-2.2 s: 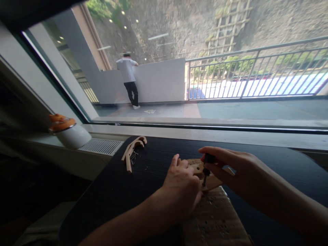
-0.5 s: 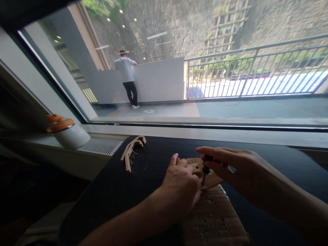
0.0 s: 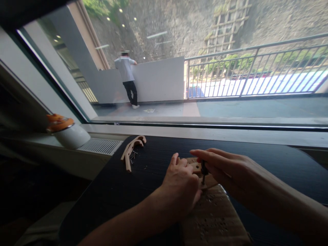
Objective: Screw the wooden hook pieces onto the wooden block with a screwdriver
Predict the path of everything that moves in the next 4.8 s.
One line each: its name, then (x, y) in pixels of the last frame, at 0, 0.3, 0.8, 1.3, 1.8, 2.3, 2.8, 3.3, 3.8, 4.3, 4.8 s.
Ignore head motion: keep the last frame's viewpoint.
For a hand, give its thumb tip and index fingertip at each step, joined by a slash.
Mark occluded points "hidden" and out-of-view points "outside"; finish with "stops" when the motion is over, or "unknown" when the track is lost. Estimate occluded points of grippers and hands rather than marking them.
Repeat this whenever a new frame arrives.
wooden block with hook pieces: (201, 173) (200, 172) (200, 173) (200, 173) (201, 172) (201, 173) (201, 173) (201, 172) (199, 179) (195, 175) (195, 176)
left hand: (204, 187)/(199, 184) (204, 190)/(197, 184) (204, 187)/(203, 178) (204, 189)/(200, 182) (203, 188)/(202, 180) (204, 191)/(198, 185) (203, 188)/(198, 185) (203, 190)/(197, 183) (188, 188)/(187, 165) (179, 190)/(181, 176) (181, 192)/(180, 167)
right hand: (208, 167)/(190, 154) (208, 162)/(197, 151) (206, 168)/(194, 167) (206, 163)/(195, 157) (207, 166)/(191, 155) (209, 160)/(200, 151) (210, 164)/(195, 154) (207, 162)/(195, 152) (215, 165)/(199, 152) (216, 162)/(198, 149) (205, 161)/(194, 150)

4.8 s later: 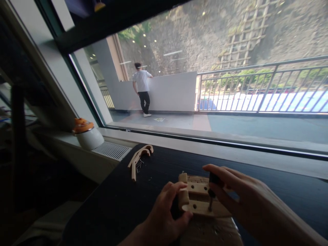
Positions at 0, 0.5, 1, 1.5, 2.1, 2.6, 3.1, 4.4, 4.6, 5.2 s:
right hand: (214, 184)/(202, 169) (217, 187)/(207, 178) (217, 188)/(201, 171) (218, 183)/(205, 170) (218, 183)/(205, 172) (219, 189)/(199, 173) (217, 185)/(208, 176) (215, 189)/(198, 174) (217, 182)/(205, 170) (216, 187)/(200, 172)

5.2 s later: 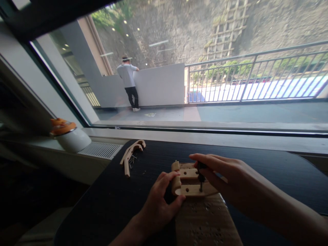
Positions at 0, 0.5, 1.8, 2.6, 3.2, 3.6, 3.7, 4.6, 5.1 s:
right hand: (203, 169)/(188, 158) (204, 167)/(193, 158) (204, 166)/(192, 157) (207, 166)/(194, 156) (205, 171)/(190, 163) (209, 164)/(203, 158) (206, 167)/(198, 160) (203, 171)/(189, 159) (203, 166)/(192, 159)

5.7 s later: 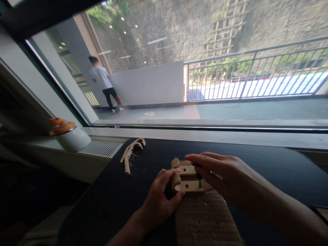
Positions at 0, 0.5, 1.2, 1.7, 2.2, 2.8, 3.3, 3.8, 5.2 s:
small black-handled screwdriver: (199, 174) (202, 170) (204, 170) (199, 172) (204, 171) (204, 170) (201, 173) (204, 172) (203, 171)
right hand: (198, 169)/(184, 160) (208, 165)/(192, 152) (205, 160)/(199, 155) (200, 169)/(185, 159) (203, 163)/(193, 154) (204, 165)/(195, 156) (199, 168)/(187, 163) (203, 162)/(193, 158) (203, 162)/(193, 157)

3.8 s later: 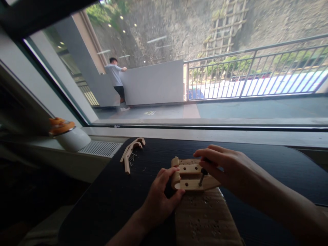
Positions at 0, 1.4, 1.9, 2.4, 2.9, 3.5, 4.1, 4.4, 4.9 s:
right hand: (202, 161)/(193, 156) (203, 161)/(192, 155) (205, 167)/(188, 154) (203, 164)/(193, 161) (203, 166)/(190, 155) (204, 165)/(188, 153) (203, 160)/(192, 153) (200, 167)/(185, 154) (202, 161)/(192, 156)

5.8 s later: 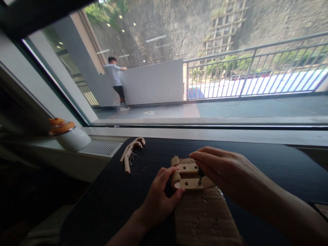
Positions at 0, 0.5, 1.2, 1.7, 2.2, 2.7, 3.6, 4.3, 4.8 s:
right hand: (201, 163)/(189, 162) (203, 160)/(195, 155) (203, 159)/(195, 154) (202, 166)/(191, 169) (199, 161)/(193, 162) (200, 166)/(188, 165) (203, 160)/(192, 153) (202, 160)/(200, 161) (201, 160)/(194, 157)

